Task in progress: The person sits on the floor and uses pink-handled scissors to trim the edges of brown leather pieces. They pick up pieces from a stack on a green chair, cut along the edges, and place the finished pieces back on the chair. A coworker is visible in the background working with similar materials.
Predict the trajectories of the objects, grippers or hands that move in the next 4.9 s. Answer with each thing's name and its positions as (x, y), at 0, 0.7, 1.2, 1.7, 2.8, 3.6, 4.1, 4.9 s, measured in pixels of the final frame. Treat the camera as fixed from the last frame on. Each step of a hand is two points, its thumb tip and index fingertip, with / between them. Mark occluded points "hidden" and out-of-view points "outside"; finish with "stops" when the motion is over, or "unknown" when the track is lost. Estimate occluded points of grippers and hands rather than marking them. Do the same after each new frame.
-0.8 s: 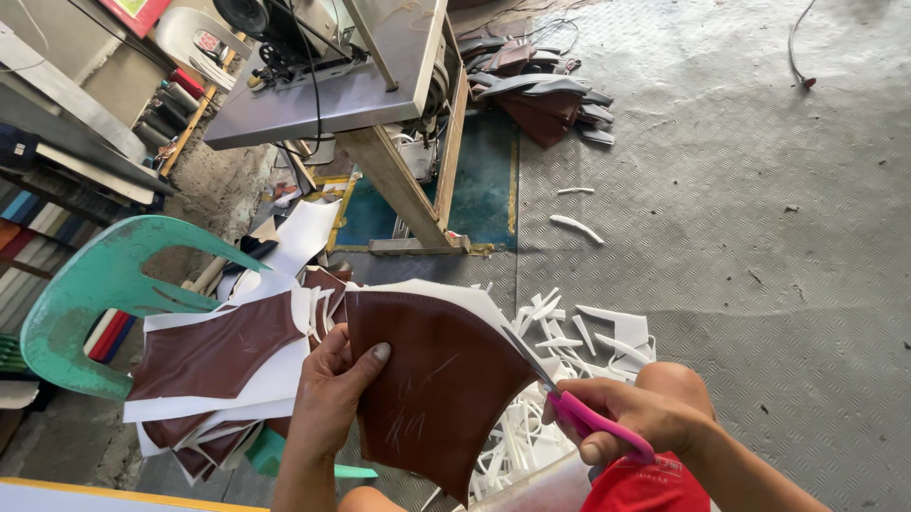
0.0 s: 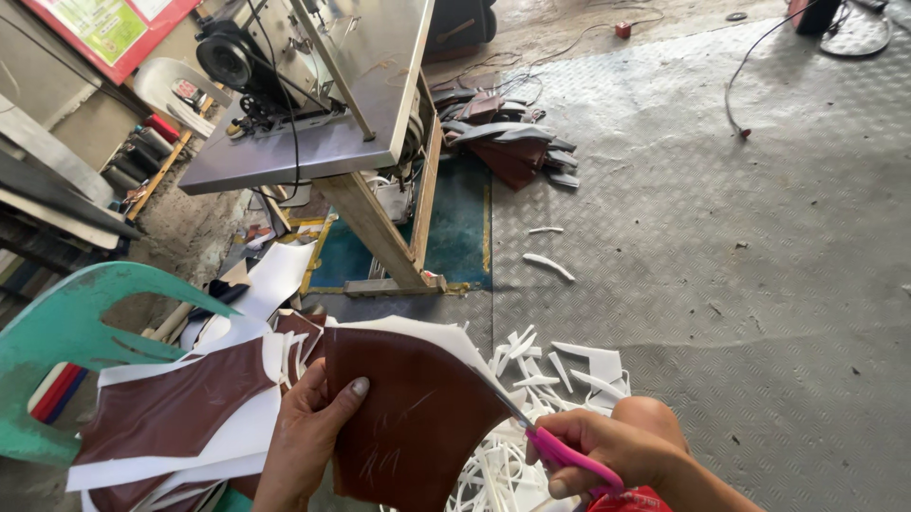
brown leather piece with white backing: (410, 410) (405, 418) (416, 424) (427, 430) (424, 438) (426, 473) (428, 478) (454, 392)
pink-handled scissors: (538, 435) (525, 428) (524, 425) (525, 426) (526, 425) (512, 420) (507, 415) (527, 397)
left hand: (362, 383)/(364, 361) (368, 378)/(372, 355) (384, 384)/(392, 356) (401, 392)/(411, 365) (414, 390)/(419, 377) (436, 415)/(433, 396) (442, 417)/(440, 396) (396, 403)/(429, 388)
right hand: (554, 490)/(533, 466) (543, 480)/(525, 458) (544, 480)/(536, 457) (553, 480)/(526, 458) (531, 481)/(531, 455) (523, 477)/(504, 443) (513, 466)/(489, 435) (484, 427)/(491, 390)

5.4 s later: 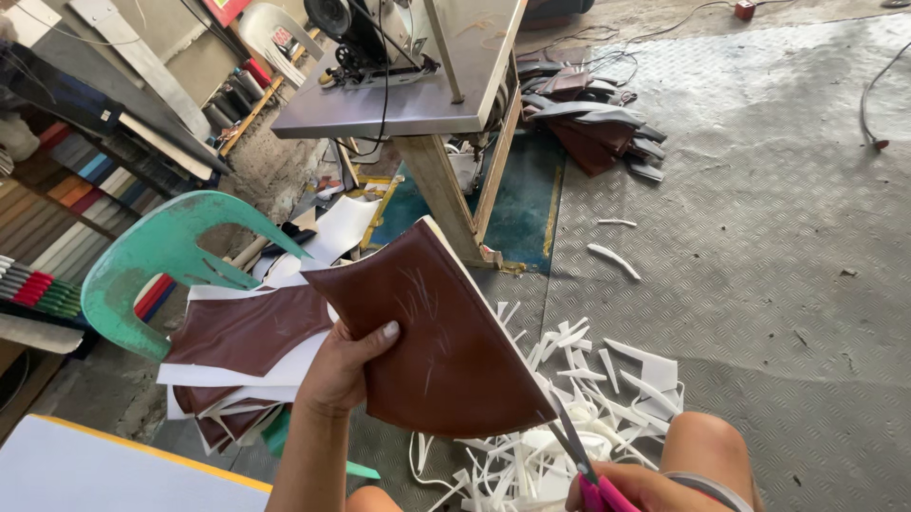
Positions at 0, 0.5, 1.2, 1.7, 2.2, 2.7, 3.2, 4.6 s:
brown leather piece with white backing: (430, 338) (423, 320) (421, 315) (430, 331) (446, 352) (466, 366) (470, 379) (485, 446)
pink-handled scissors: (589, 481) (580, 454) (571, 445) (567, 439) (571, 438) (570, 424) (569, 419) (549, 416)
left hand: (390, 327)/(399, 299) (388, 316)/(394, 290) (387, 311)/(393, 287) (398, 331)/(402, 302) (413, 344)/(417, 313) (431, 360)/(438, 331) (438, 369)/(443, 340) (459, 425)/(467, 409)
right hand: (597, 510)/(571, 495) outside/(563, 482) (588, 509)/(558, 475) (589, 508)/(552, 473) (587, 504)/(539, 459) (574, 484)/(529, 439) (579, 476)/(521, 425) (548, 446)/(540, 444)

